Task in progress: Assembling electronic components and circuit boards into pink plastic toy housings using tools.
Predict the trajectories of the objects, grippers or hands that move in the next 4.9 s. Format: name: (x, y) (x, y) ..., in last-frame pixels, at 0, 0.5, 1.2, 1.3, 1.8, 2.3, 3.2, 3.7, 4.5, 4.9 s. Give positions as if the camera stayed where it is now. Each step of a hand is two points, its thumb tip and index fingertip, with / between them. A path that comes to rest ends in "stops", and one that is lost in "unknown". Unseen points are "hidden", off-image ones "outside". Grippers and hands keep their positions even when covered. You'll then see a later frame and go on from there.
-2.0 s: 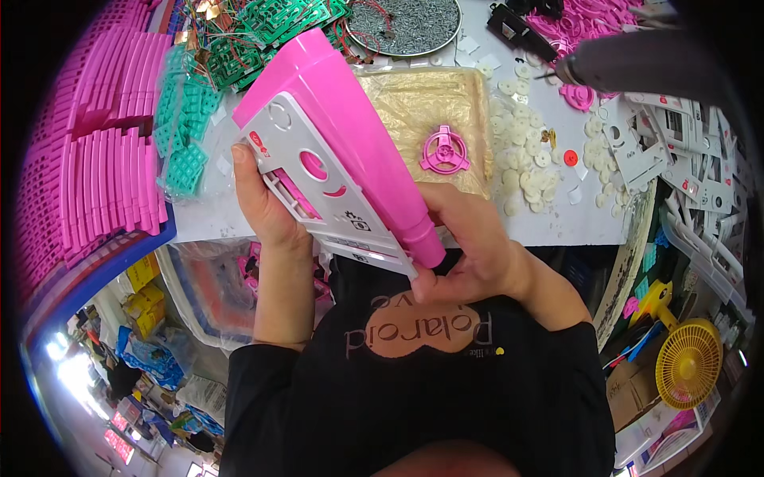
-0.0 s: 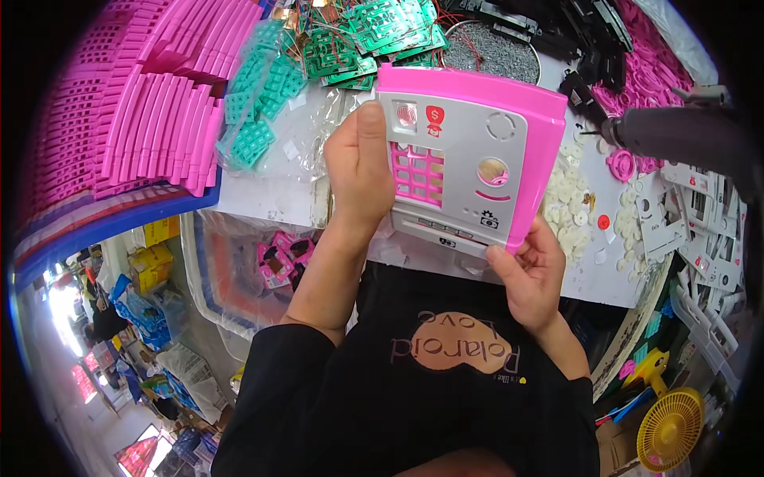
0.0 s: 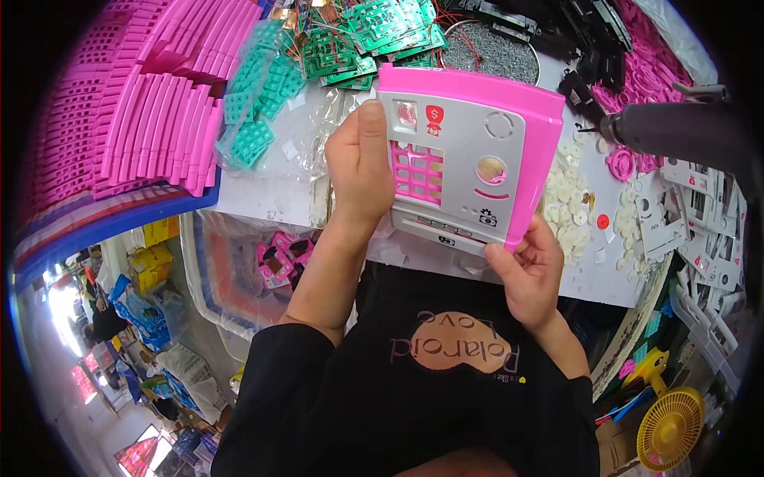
pink toy housing with white faceplate: (462, 165) (459, 245) (490, 178) stops
gray electric screwdriver: (684, 132) (684, 132) (684, 132) (684, 132) (684, 132) (684, 132) (684, 132) (684, 132) (679, 212) (642, 281)
left hand: (368, 111)/(404, 111) (411, 146)/(441, 140) (443, 157)/(436, 117) (436, 157)/(431, 115) (472, 213)/(499, 186) (468, 212)/(494, 187) (471, 199)/(487, 187) (490, 143)/(503, 128) (516, 158)/(505, 145) (500, 232)/(505, 224)
right hand: (490, 251)/(495, 208) (541, 237)/(532, 225) (522, 185)/(530, 147) (520, 181)/(522, 148) (516, 216)/(520, 156) (586, 152)/(591, 144) (511, 193)/(515, 182) (512, 192)/(521, 182) (669, 204)/(671, 126) (618, 345)/(637, 269)

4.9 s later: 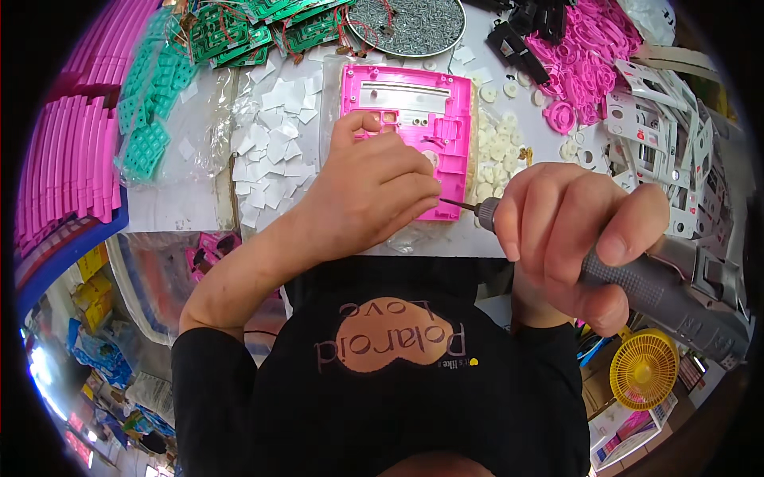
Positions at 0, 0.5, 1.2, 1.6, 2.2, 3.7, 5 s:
gray electric screwdriver: (627, 272) (632, 249) (621, 236) (594, 199) (560, 209) (667, 165) (667, 165)
teal rubber keypad: hidden hidden hidden hidden hidden (181, 124) (374, 141)
left hand: (427, 202)/(431, 192) (420, 220)/(430, 171) (414, 219)/(428, 169) (410, 209)/(424, 174) (414, 208)/(420, 182) (160, 140)/(157, 133) (295, 174)/(294, 156)
right hand: (597, 345)/(616, 253) (605, 300)/(612, 219) (596, 265)/(596, 190) (514, 195)/(511, 143) (452, 197)/(468, 161) (428, 192)/(413, 144) (375, 131)/(369, 107)

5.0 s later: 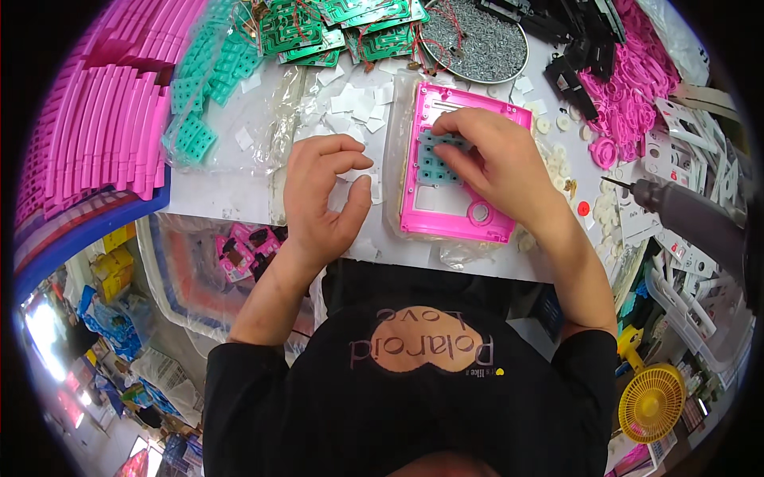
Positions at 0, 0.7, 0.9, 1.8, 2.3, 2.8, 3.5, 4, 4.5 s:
brown-backed circuit board with wires: hidden hidden hidden hidden hidden outside (224, 135) (230, 134) (293, 129)
left hand: (360, 179)/(363, 162) (342, 169)/(345, 155) (342, 122)/(345, 109) outside outside unknown
right hand: (442, 149)/(439, 126) (441, 203)/(441, 139) (426, 250)/(423, 160) unknown

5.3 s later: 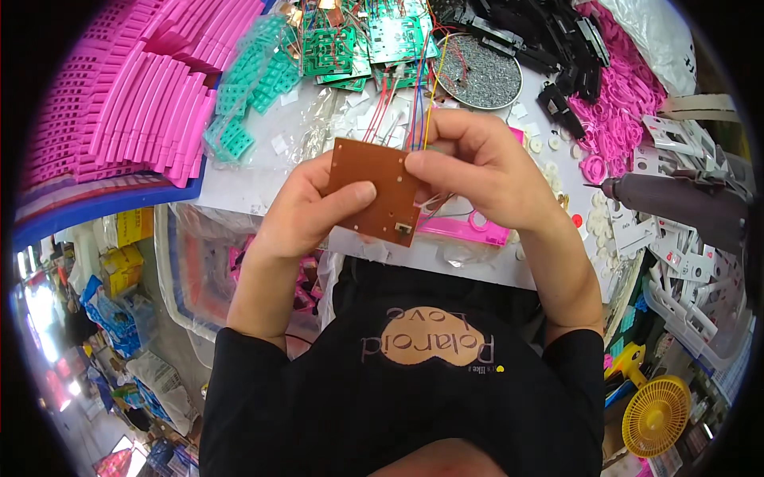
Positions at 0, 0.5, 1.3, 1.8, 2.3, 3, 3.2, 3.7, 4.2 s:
brown-backed circuit board with wires: (374, 191) (327, 143) (340, 169) (448, 287) (439, 237) (456, 173) (455, 169) (459, 165) (451, 166)
left hand: (361, 178)/(382, 154) (309, 137)/(326, 122) (329, 171)/(353, 144) (432, 300)/(474, 248) (417, 260)/(431, 214) (427, 261)/(439, 261) (407, 279)/(402, 269) (400, 225)/(382, 216) (396, 211)/(385, 203)
right hand: (409, 162)/(414, 168) (457, 211)/(454, 180) (444, 255)/(440, 243) (438, 343)/(419, 237) (461, 234)/(445, 213) (467, 162)/(468, 157) (464, 161)/(470, 152) (466, 153)/(470, 133) (457, 156)/(461, 139)

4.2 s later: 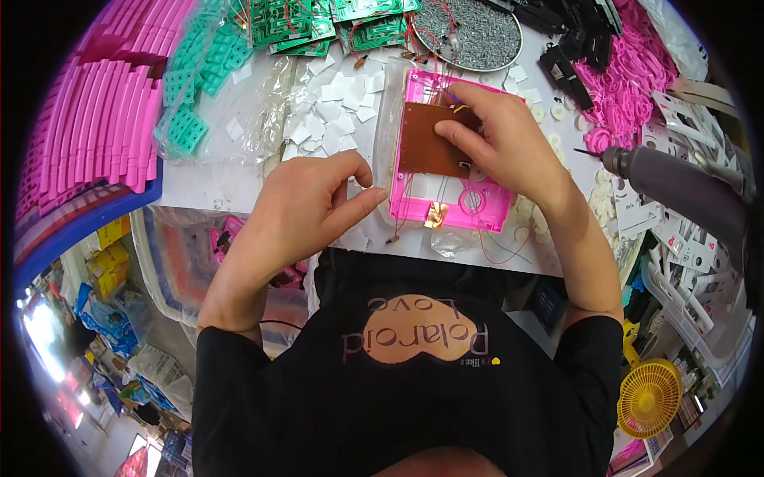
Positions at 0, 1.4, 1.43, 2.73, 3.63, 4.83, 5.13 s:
gray electric screwdriver: (683, 191) (683, 191) (683, 191) (703, 180) (696, 204) (624, 138) (611, 138)
left hand: (372, 197)/(358, 188) (404, 210)/(417, 162) (404, 209)/(416, 163) (511, 134)/(512, 127) (476, 31)/(466, 30) (424, 175)/(422, 172) (430, 172)/(431, 166)
right hand: (443, 127)/(448, 106) (433, 209)/(441, 149) (433, 210)/(443, 150) (707, 204)/(697, 111) (687, 203)/(687, 119) (487, 114)/(514, 92) (472, 115)/(499, 88)

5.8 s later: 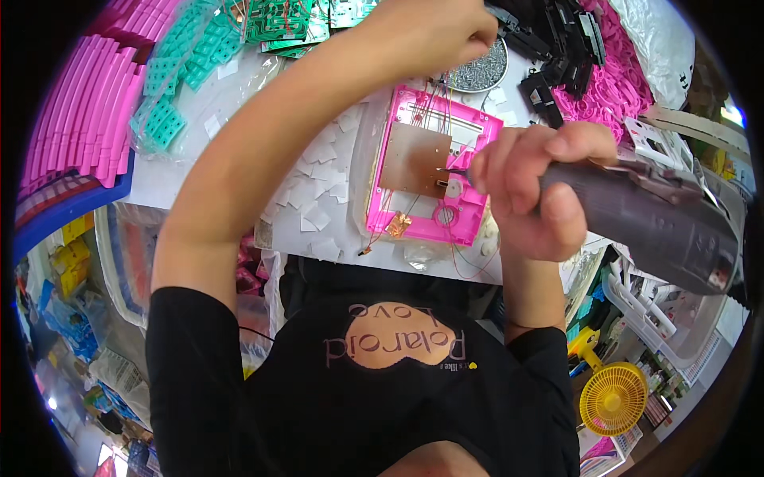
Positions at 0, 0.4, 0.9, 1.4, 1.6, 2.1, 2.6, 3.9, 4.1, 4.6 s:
gray electric screwdriver: (621, 215) (574, 232) (546, 248) (584, 227) (578, 156) (585, 135) (660, 186) stops
left hand: (477, 64)/(469, 55) (481, 41)/(474, 38) (434, 108)/(430, 100) (400, 184)/(396, 173) (398, 200)/(391, 177) (385, 257)/(387, 225) (391, 228)/(398, 219) (388, 210)/(395, 214) (393, 210)/(393, 213) (399, 207)/(396, 204)
right hand: (550, 200)/(560, 135) (470, 225)/(488, 168) (421, 225)/(441, 185) (478, 226)/(491, 148) (449, 133)/(468, 90) (466, 121)/(465, 59) (442, 227)/(439, 210) (415, 205)/(415, 194) stops

